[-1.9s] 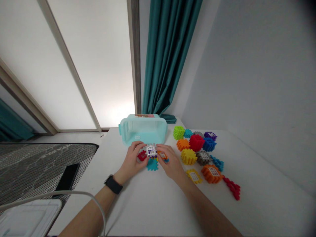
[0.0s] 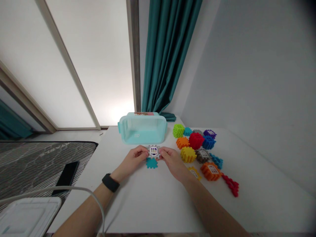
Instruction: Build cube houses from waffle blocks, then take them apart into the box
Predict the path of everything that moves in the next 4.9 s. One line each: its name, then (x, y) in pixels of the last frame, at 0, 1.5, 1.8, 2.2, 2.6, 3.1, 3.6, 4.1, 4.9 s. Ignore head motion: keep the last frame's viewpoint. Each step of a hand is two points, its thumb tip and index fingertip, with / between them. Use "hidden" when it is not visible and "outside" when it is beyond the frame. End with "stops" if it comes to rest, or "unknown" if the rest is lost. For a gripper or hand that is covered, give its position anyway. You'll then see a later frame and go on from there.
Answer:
gray waffle block with white window: (154, 151) hidden (140, 161) (140, 161) (142, 160) (149, 160) (152, 161) (151, 156) (150, 153)
left hand: (150, 153)/(149, 156) (148, 158)/(148, 154) (136, 165)/(140, 154) (133, 167)/(144, 155) (138, 167)/(141, 156) (146, 167)/(146, 155) (144, 159)/(148, 156) (144, 155)/(146, 154) (146, 160)/(146, 149)
right hand: (158, 150)/(156, 155) (156, 155)/(154, 156) (155, 157)/(153, 158) (155, 157)/(152, 158) (154, 158)/(151, 157) (151, 157)/(151, 150) (153, 156)/(154, 155) (156, 151)/(153, 155) (152, 156)/(152, 157)

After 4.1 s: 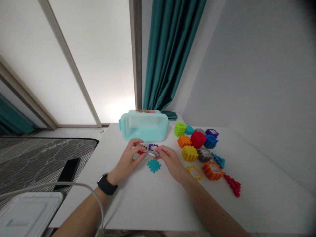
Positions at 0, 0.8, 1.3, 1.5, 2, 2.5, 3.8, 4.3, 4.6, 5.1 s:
gray waffle block with white window: (152, 154) (151, 151) (150, 150) (151, 151) (166, 154) (204, 155) (205, 153) stops
left hand: (145, 154)/(147, 152) (147, 158)/(147, 147) (147, 158)/(147, 146) (147, 158)/(146, 146) (162, 162)/(162, 149) (202, 163)/(202, 150) (199, 153)/(203, 153) (202, 154)/(205, 152) (202, 154)/(205, 152) (193, 151)/(198, 147)
right hand: (157, 150)/(154, 153) (153, 154)/(153, 155) (155, 158)/(151, 151) (156, 157)/(152, 151) (173, 161)/(169, 155) (219, 163)/(213, 158) (214, 157)/(210, 154) (214, 158)/(210, 154) (218, 157)/(213, 153) (216, 153)/(210, 149)

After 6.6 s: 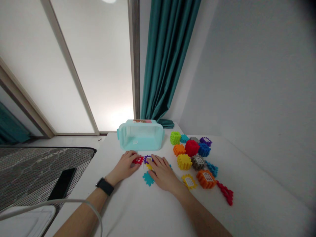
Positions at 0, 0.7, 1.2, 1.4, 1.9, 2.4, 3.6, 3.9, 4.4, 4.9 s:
red square waffle block with window holes: (138, 160) (138, 161) (140, 158) (142, 155) (146, 158) (147, 158) (143, 162) (143, 158) (149, 167) (150, 167)
left hand: (138, 165)/(141, 158) (134, 166)/(140, 158) (138, 164)/(140, 155) (139, 161)/(140, 152) (143, 165)/(143, 158) (144, 166)/(144, 159) (143, 169)/(140, 159) (145, 165)/(140, 156) (146, 173)/(149, 160) (147, 176)/(148, 160)
right hand: (150, 171)/(147, 160) (151, 171)/(147, 160) (150, 172)/(146, 158) (150, 171)/(143, 156) (150, 166)/(147, 160) (150, 165)/(148, 163) (152, 167)/(145, 159) (149, 168)/(143, 161) (153, 164)/(151, 163) (152, 161)/(151, 159)

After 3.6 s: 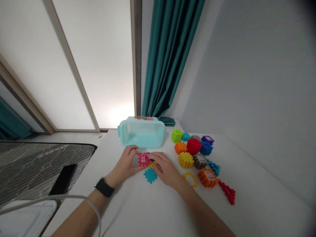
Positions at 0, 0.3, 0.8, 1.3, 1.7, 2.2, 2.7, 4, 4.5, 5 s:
red square waffle block with window holes: (144, 159) (144, 156) (150, 165) (151, 164) (148, 157) (148, 157) (148, 156) (150, 159) (149, 161) (146, 157)
left hand: (144, 166)/(141, 156) (146, 163)/(141, 154) (147, 171)/(150, 157) (148, 173)/(149, 157) (144, 164)/(144, 152) (145, 164)/(145, 152) (145, 162)/(145, 151) (146, 161)/(144, 165) (147, 167)/(147, 159) (144, 164)/(143, 153)
right hand: (153, 164)/(146, 156) (150, 165)/(144, 159) (154, 161)/(152, 161) (154, 159)/(153, 157) (152, 166)/(149, 154) (153, 164)/(148, 157) (155, 162)/(150, 156) (155, 158)/(155, 159) (156, 163)/(150, 162) (152, 165)/(148, 161)

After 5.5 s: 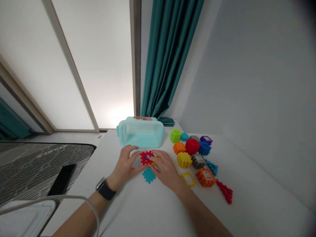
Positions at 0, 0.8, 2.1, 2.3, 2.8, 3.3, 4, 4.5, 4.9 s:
red square waffle block with window holes: (147, 158) (161, 158) (195, 141) stops
left hand: (144, 165)/(143, 153) (156, 165)/(156, 153) (186, 147)/(190, 143) (187, 148)/(191, 143) (188, 148)/(191, 144) (188, 149)/(191, 144) (188, 148)/(191, 143) (174, 148)/(175, 146) (151, 158)/(152, 156)
right hand: (151, 165)/(147, 160) (164, 165)/(160, 158) (200, 146)/(197, 143) (200, 145)/(197, 143) (199, 146)/(197, 143) (200, 146)/(198, 144) (200, 146)/(196, 140) (192, 147)/(185, 140) (168, 155)/(163, 143)

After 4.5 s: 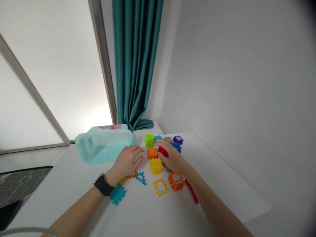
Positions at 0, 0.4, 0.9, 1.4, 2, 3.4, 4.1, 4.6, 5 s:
left hand: (142, 157)/(145, 154) (118, 173)/(121, 171) (114, 178)/(116, 172) (114, 179)/(113, 173) (114, 180)/(112, 174) (118, 178)/(117, 166) (114, 178)/(114, 166) stops
right hand: (159, 153)/(153, 147) (135, 168)/(129, 154) (123, 184)/(118, 172) (124, 184)/(117, 174) (125, 174)/(126, 161) (123, 174)/(126, 161) (128, 177)/(118, 170) (126, 179)/(117, 173) (126, 179)/(120, 172)

